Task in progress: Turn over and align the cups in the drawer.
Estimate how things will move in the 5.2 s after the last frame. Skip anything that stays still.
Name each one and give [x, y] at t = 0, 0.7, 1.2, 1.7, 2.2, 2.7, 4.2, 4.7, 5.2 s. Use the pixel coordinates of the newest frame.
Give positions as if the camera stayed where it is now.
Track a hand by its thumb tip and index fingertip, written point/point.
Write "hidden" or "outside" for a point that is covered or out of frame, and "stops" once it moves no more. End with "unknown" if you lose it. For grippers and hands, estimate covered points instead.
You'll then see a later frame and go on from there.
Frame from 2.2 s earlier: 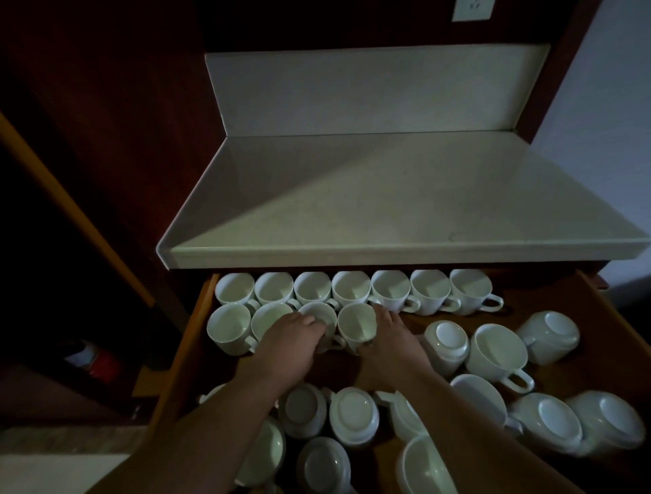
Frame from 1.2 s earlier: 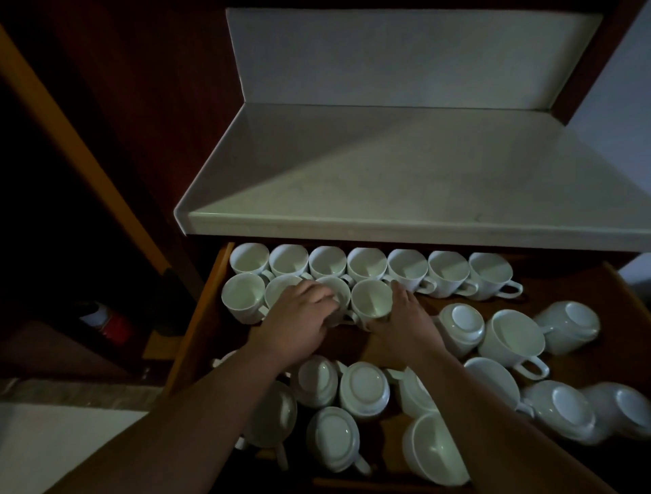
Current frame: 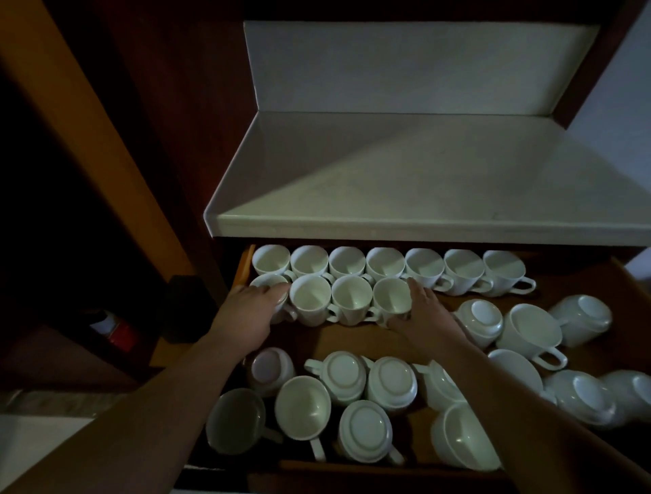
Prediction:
white cup: [478, 322] [482, 324] [480, 324] [508, 289] [465, 292] [438, 302] [446, 299] [448, 299] [452, 299]
white cup: [530, 332] [535, 331] [531, 325] [557, 334] [557, 334] [557, 334] [494, 305] [488, 301] [500, 302]
left hand: [265, 308]/[288, 279] [485, 315]/[483, 288] [498, 335]/[501, 294] [533, 284]/[496, 264] [447, 302]/[439, 277] [403, 309]/[409, 307] [441, 313]/[449, 311] [444, 313]/[447, 314] [487, 319]/[489, 296]
right hand: [386, 315]/[411, 275] [530, 327]/[534, 298] [525, 345]/[529, 303] [553, 279]/[531, 258] [459, 311]/[464, 288] [432, 326]/[450, 289] [487, 323]/[495, 297] [482, 321]/[494, 289] [504, 309]/[508, 297]

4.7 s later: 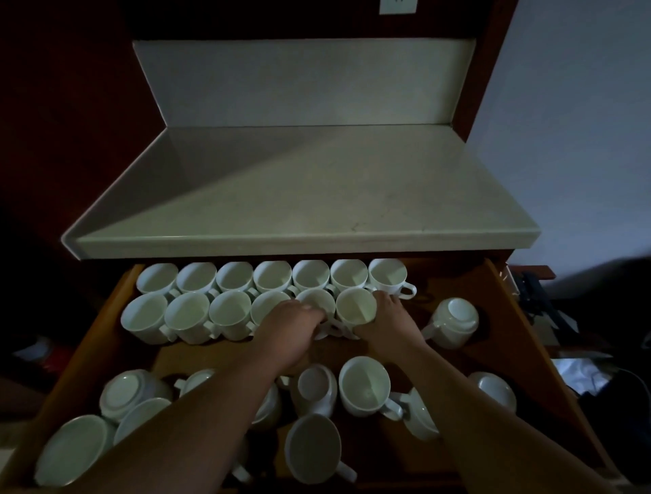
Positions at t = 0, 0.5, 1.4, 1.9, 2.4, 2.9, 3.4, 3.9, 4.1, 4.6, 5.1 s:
white cup: [356, 311] [360, 312] [380, 327] [380, 327] [369, 316] [360, 312] [360, 311] [356, 316] stops
white cup: [454, 322] [454, 322] [428, 268] [418, 287] [420, 310] [402, 314] stops
white cup: [140, 419] [140, 419] [140, 419] [140, 419] [140, 419] [140, 419] [140, 419] [140, 419] [140, 419] [140, 419] [158, 432]
left hand: [314, 324]/[321, 325] [348, 329]/[354, 305] [431, 287]/[412, 260] [439, 314]/[434, 253] [367, 318]/[373, 296] [349, 333]/[356, 336] [355, 327]/[361, 332] [269, 299]/[274, 290] [168, 303]/[174, 298] [141, 390]/[147, 375] [146, 398]/[153, 366]
right hand: [352, 330]/[370, 297] [369, 317]/[377, 305] [455, 267]/[443, 261] [432, 313]/[423, 260] [418, 336]/[430, 293] [398, 335]/[419, 293] [395, 330]/[415, 304] [401, 302]/[405, 283] [311, 304]/[317, 287] [161, 411]/[173, 384] [168, 412]/[191, 372]

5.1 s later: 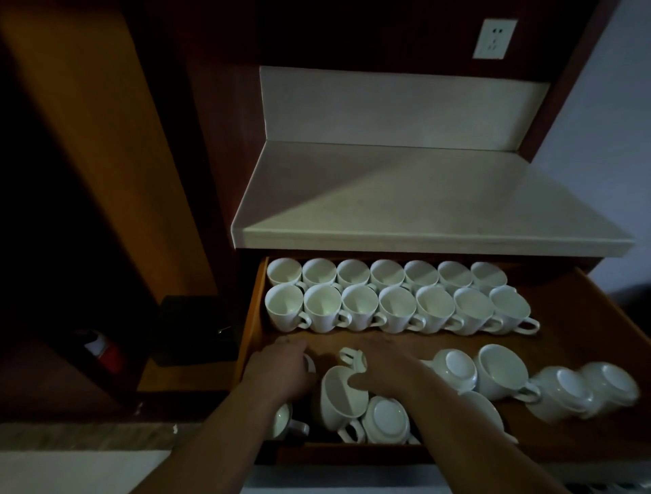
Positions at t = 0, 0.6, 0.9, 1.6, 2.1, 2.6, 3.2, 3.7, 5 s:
white cup: [298, 365] [301, 370] [312, 356] [313, 311] [309, 319] [302, 338] [293, 350] [289, 341] [287, 340]
white cup: [343, 397] [335, 407] [339, 404] [349, 381] [349, 380] [344, 380] [337, 346] [336, 344] [331, 342]
left hand: [319, 370]/[310, 344] [311, 383]/[306, 349] [324, 368]/[306, 324] [307, 308]/[302, 304] [324, 329]/[304, 289] [316, 356]/[300, 312] [298, 364]/[294, 315] [287, 356]/[294, 321] [284, 350]/[292, 333]
right hand: [344, 382]/[344, 351] [332, 392]/[327, 377] [344, 387]/[345, 384] [356, 350]/[359, 352] [306, 320]/[316, 301] [328, 401]/[341, 348] [332, 363]/[344, 324] [335, 362]/[342, 314] [331, 355]/[342, 319]

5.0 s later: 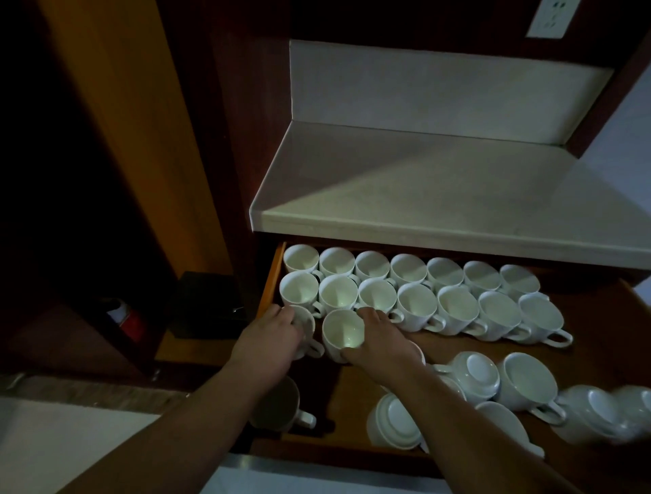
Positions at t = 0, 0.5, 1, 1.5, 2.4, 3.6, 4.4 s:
white cup: [299, 329] [292, 324] [290, 322] [279, 319] stops
white cup: [344, 335] [335, 332] [334, 331] [335, 320] stops
white cup: [412, 355] [412, 355] [412, 355] [476, 375] [509, 249] [400, 330] [397, 314]
white cup: [452, 388] [452, 388] [452, 388] [452, 388] [452, 388] [445, 377] [439, 268]
left hand: [295, 339]/[305, 323] [292, 340]/[301, 330] [298, 343]/[298, 333] [417, 355]/[414, 331] [418, 250]/[413, 249] [383, 351]/[396, 310] [443, 273]/[422, 242]
right hand: [343, 350]/[357, 313] [333, 350]/[349, 311] [329, 348]/[345, 310] [442, 374]/[429, 352] [443, 248]/[422, 248] [432, 347]/[432, 349] [457, 276]/[451, 258]

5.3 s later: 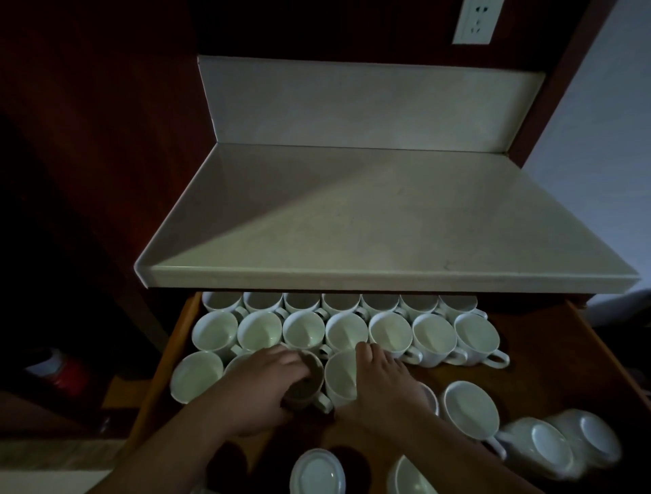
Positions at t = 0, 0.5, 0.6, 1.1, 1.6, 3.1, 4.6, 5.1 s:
white cup: [238, 367] [238, 367] [241, 370] [257, 386] [250, 385] stops
white cup: [345, 378] [345, 388] [347, 390] [346, 388] [343, 397] [417, 418] stops
white cup: [427, 400] [427, 400] [427, 400] [427, 400] [427, 400] [450, 391] [430, 397] [431, 397]
white cup: [471, 412] [471, 412] [471, 412] [471, 412] [471, 412] [471, 412] [506, 424] [490, 420]
left hand: [302, 405]/[320, 373] [282, 423]/[311, 377] [276, 413]/[303, 358] [251, 411]/[271, 347] [214, 399]/[226, 334] [415, 385]/[394, 343] [425, 407]/[432, 358] [425, 411]/[434, 359]
right hand: [332, 406]/[355, 348] [337, 413]/[362, 356] [344, 418]/[363, 365] [337, 412]/[364, 364] [331, 419]/[362, 366] [448, 401]/[451, 358] [479, 430]/[490, 390] [480, 436]/[455, 371]

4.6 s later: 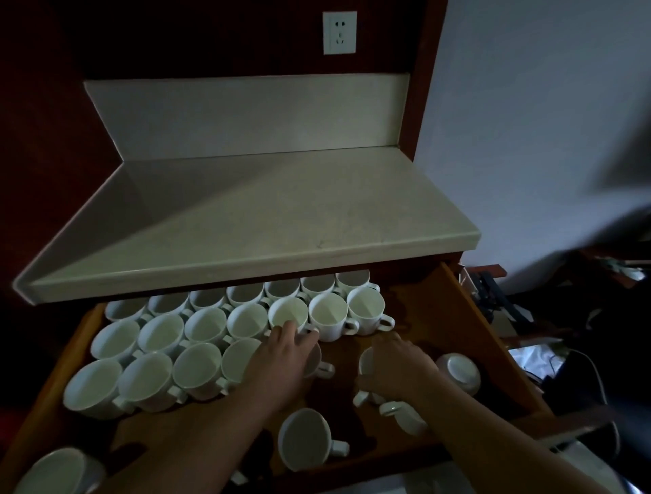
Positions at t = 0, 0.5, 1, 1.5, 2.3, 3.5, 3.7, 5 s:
white cup: [307, 360] [304, 358] [296, 355] [294, 354] [300, 357] stops
white cup: [374, 371] [357, 369] [345, 352] [337, 348] [334, 350] [362, 362] stops
white cup: [459, 374] [459, 374] [459, 374] [459, 374] [459, 374] [446, 362] [403, 313] [379, 308]
left hand: [311, 372]/[317, 327] [309, 374]/[317, 328] [301, 374]/[298, 377] [295, 376]/[297, 372] [258, 379]/[271, 342] [345, 325]/[347, 325] [387, 332]/[372, 315] [413, 335]/[380, 290]
right hand: [356, 381]/[372, 347] [357, 386]/[338, 336] [344, 375]/[356, 331] [335, 373]/[342, 335] [329, 375]/[350, 335] [431, 341]/[447, 346] [418, 288]/[421, 300] [391, 346]/[385, 290]

